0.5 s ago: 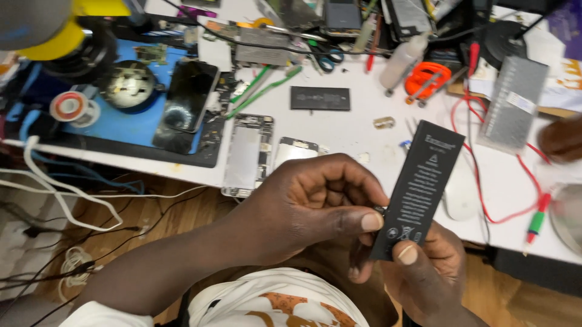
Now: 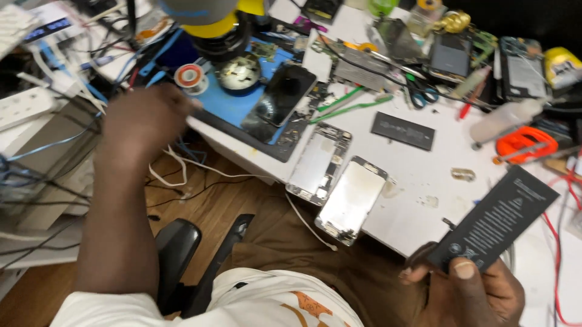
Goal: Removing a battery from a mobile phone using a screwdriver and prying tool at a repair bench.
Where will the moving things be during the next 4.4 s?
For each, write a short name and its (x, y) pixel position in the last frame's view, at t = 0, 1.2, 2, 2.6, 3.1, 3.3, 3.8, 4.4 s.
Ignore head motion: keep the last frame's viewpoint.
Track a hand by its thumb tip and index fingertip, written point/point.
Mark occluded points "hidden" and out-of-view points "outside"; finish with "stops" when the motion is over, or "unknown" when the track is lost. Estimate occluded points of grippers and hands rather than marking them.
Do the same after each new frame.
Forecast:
black phone battery with white printed text: (492, 223) (455, 198) (454, 199) (467, 189) (467, 189) (462, 187) (460, 187) (452, 190)
left hand: (195, 101)/(182, 105) (229, 187)/(245, 187) (284, 190)/(293, 185) (309, 223)/(310, 218) (312, 213)/(316, 211) (322, 181)/(329, 177) (352, 108)/(363, 106) (409, 170)/(420, 160)
right hand: (455, 260)/(438, 264) (420, 218)/(409, 228) (422, 218)/(413, 232) (451, 211)/(432, 216) (443, 215)/(433, 215) (438, 213)/(429, 214) (435, 213)/(425, 212) (432, 218)/(422, 220)

